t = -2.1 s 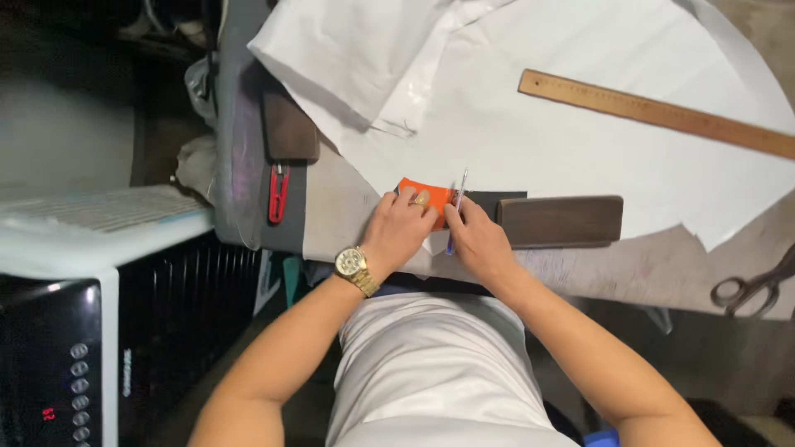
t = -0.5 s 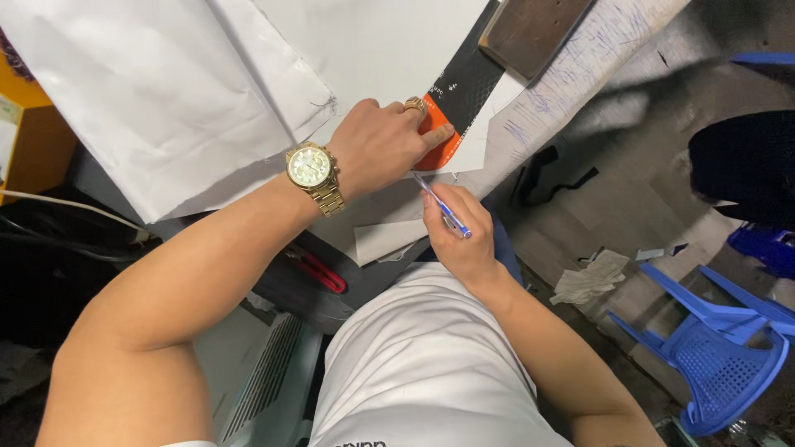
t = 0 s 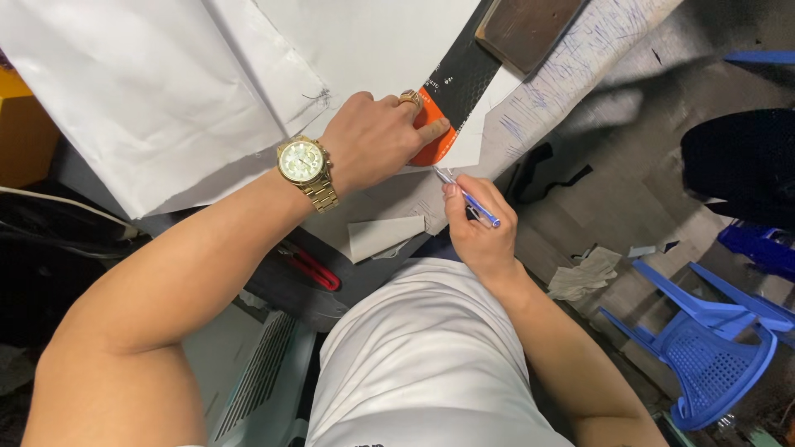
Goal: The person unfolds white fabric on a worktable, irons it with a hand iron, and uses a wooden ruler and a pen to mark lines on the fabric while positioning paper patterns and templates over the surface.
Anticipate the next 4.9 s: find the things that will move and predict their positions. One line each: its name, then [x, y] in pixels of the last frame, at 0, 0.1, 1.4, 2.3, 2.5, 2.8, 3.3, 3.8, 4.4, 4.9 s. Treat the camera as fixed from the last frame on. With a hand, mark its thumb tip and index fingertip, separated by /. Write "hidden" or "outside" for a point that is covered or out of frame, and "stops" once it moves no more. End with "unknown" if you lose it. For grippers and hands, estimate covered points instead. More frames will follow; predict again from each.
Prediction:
blue and clear ballpoint pen: [468, 197] [461, 203] [495, 160] [540, 99] [499, 144] [496, 156] [456, 197] [570, 92] [569, 69] [497, 137]
dark brown rectangular weight block: [530, 25] [530, 25] [530, 25] [530, 25] [530, 25] [530, 25] [530, 25] outside outside outside
left hand: [409, 144]/[439, 131] [409, 144]/[439, 131] [414, 149]/[436, 132] [423, 139]/[453, 106] [424, 139]/[452, 107] [422, 141]/[455, 107] [428, 141]/[457, 106] [425, 136]/[454, 105] [417, 129]/[453, 101] [426, 147]/[450, 109]
right hand: [451, 186]/[451, 182] [446, 187]/[446, 183] [476, 145]/[473, 149] [528, 84]/[520, 86] [487, 132]/[483, 129] [471, 152]/[473, 146] [444, 184]/[447, 181] [552, 82]/[534, 85] [556, 56]/[545, 58] [492, 110]/[487, 114]

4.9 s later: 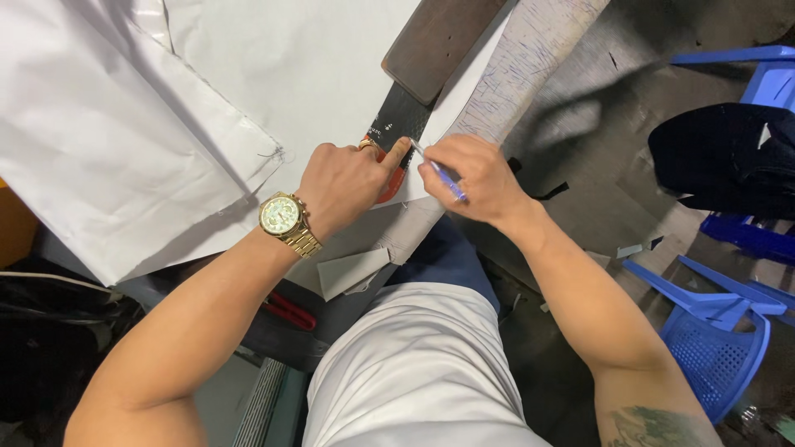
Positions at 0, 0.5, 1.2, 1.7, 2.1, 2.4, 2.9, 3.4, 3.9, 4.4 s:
blue and clear ballpoint pen: [439, 171] [469, 130] [457, 145] [450, 67] outside outside outside outside outside outside
dark brown rectangular weight block: [441, 40] [441, 40] [441, 40] [447, 16] outside outside stops
card collar template, orange-black with a white printed side: [401, 122] [400, 122] [398, 122] [390, 133] [399, 135] [472, 177] [443, 82] [482, 54] [425, 52] [427, 49]
left hand: [380, 185]/[398, 150] [379, 185]/[398, 149] [375, 174]/[399, 142] [398, 177]/[406, 143] [439, 171]/[415, 143] [474, 206]/[473, 194] [451, 140]/[448, 139] [452, 111]/[438, 93] [438, 117]/[413, 102] [439, 123]/[406, 106]
right hand: [429, 148]/[427, 152] [453, 120]/[450, 123] [441, 128]/[435, 125] [437, 80]/[426, 60] [414, 37]/[393, 11] outside outside [495, 14]/[483, 5] [470, 12]/outside [466, 3]/outside

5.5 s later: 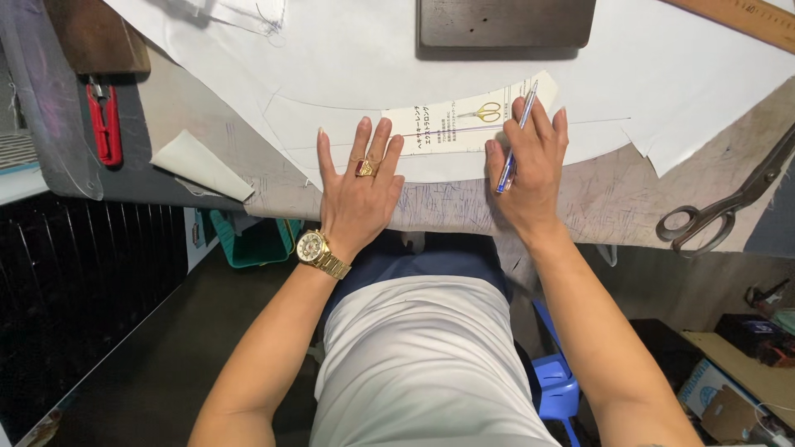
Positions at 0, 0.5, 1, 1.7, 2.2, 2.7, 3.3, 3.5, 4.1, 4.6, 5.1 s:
blue and clear ballpoint pen: [517, 137] [519, 140] [519, 139] [525, 140] [568, 138] stops
right hand: [490, 142]/[499, 124] [490, 144]/[501, 125] [492, 145]/[503, 126] [497, 144]/[510, 124] [526, 139]/[552, 117] [523, 137]/[556, 114] [526, 137]/[556, 113] [525, 137]/[556, 114] stops

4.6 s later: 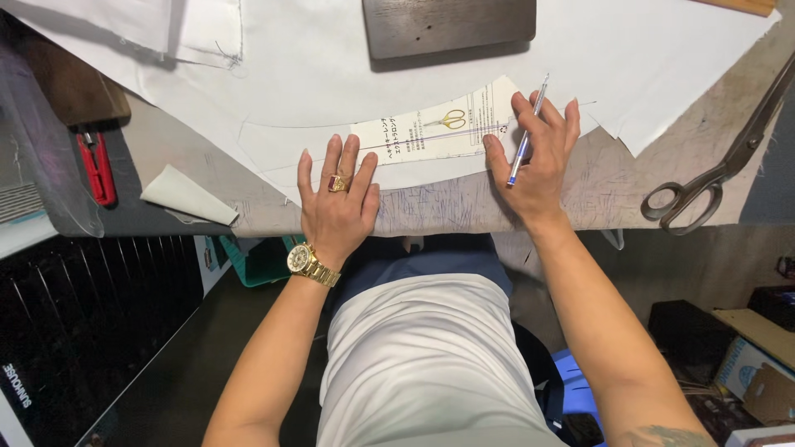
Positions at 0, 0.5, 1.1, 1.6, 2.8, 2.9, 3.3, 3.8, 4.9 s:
dark brown rectangular weight block: [450, 24] [450, 24] [450, 24] [450, 24] [450, 24] [450, 24] [450, 24] [457, 10] [303, 185]
left hand: [376, 183]/[375, 154] [377, 183]/[376, 154] [376, 184]/[378, 154] [376, 183]/[378, 155] [376, 184]/[378, 155] [376, 183]/[378, 155] [369, 168]/[376, 152] [449, 54]/outside [457, 161]/[469, 128]

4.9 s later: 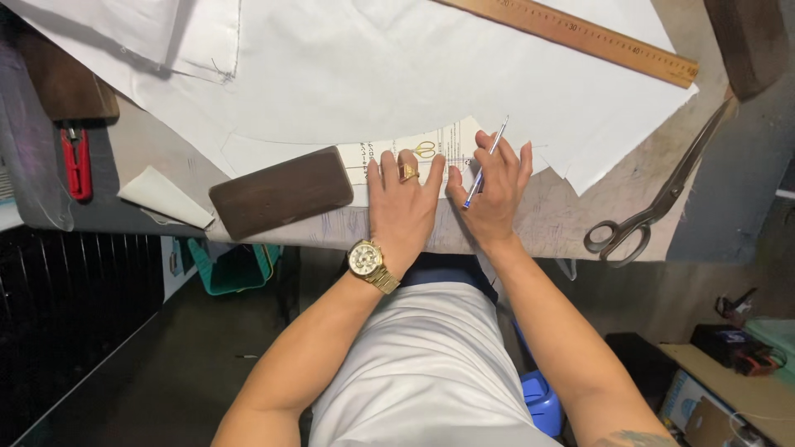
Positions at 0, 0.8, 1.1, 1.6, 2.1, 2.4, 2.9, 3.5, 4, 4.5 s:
blue and clear ballpoint pen: [487, 163] [412, 123] [378, 130] [534, 95] [490, 134] [509, 106] [512, 108] [502, 95] [501, 95] [507, 177]
card collar template, orange-black with a white printed side: [409, 154] [375, 159] [373, 159] [398, 157] [390, 159] [393, 159] [396, 159] stops
left hand: [423, 186]/[435, 158] [447, 182]/[442, 171] [447, 185]/[446, 155] [447, 183]/[447, 147] [451, 176]/[449, 148] [464, 173]/[465, 139] [463, 174]/[465, 139] [463, 177]/[465, 140] [459, 175]/[463, 139] [450, 168]/[465, 141]
right hand: [449, 169]/[470, 159] [400, 124]/[389, 119] [364, 136]/[355, 135] [509, 118]/[504, 111] [480, 143]/[467, 129] [491, 113]/[486, 106] [495, 105]/[493, 114] [492, 96]/[487, 106] [493, 99]/[484, 105] [498, 178]/[488, 177]

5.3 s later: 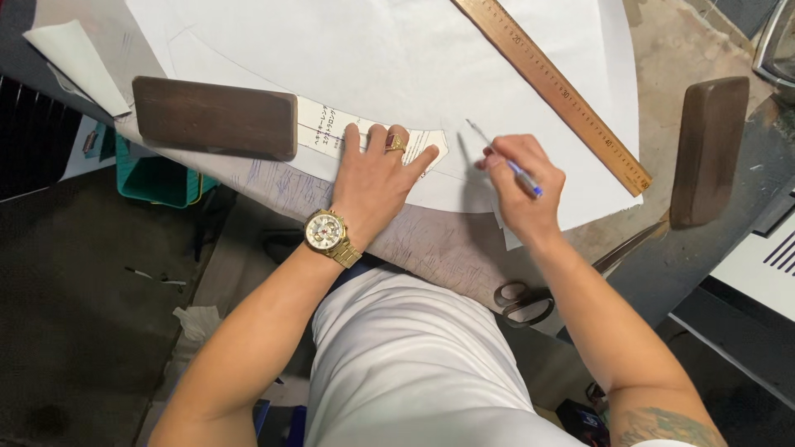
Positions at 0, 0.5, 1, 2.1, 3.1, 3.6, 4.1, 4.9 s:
blue and clear ballpoint pen: [506, 159] [460, 211] [458, 209] [465, 207] [474, 210] [417, 236] [311, 195] [352, 205]
card collar template, orange-black with a white printed side: [360, 137] [364, 138] [364, 138] [363, 137] [367, 138] [381, 139] [398, 147] [399, 147]
left hand: [405, 168]/[429, 148] [404, 163]/[428, 150] [398, 160]/[429, 150] [400, 158]/[431, 148] [410, 164]/[430, 153] [399, 163]/[412, 168] [393, 152]/[418, 167] [388, 155]/[417, 164]
right hand: [489, 152]/[482, 147] [445, 196]/[442, 196] [445, 196]/[440, 201] [450, 189]/[444, 197] [456, 192]/[449, 199] [406, 220]/[414, 211] [306, 174]/[305, 173] [350, 187]/[350, 184]

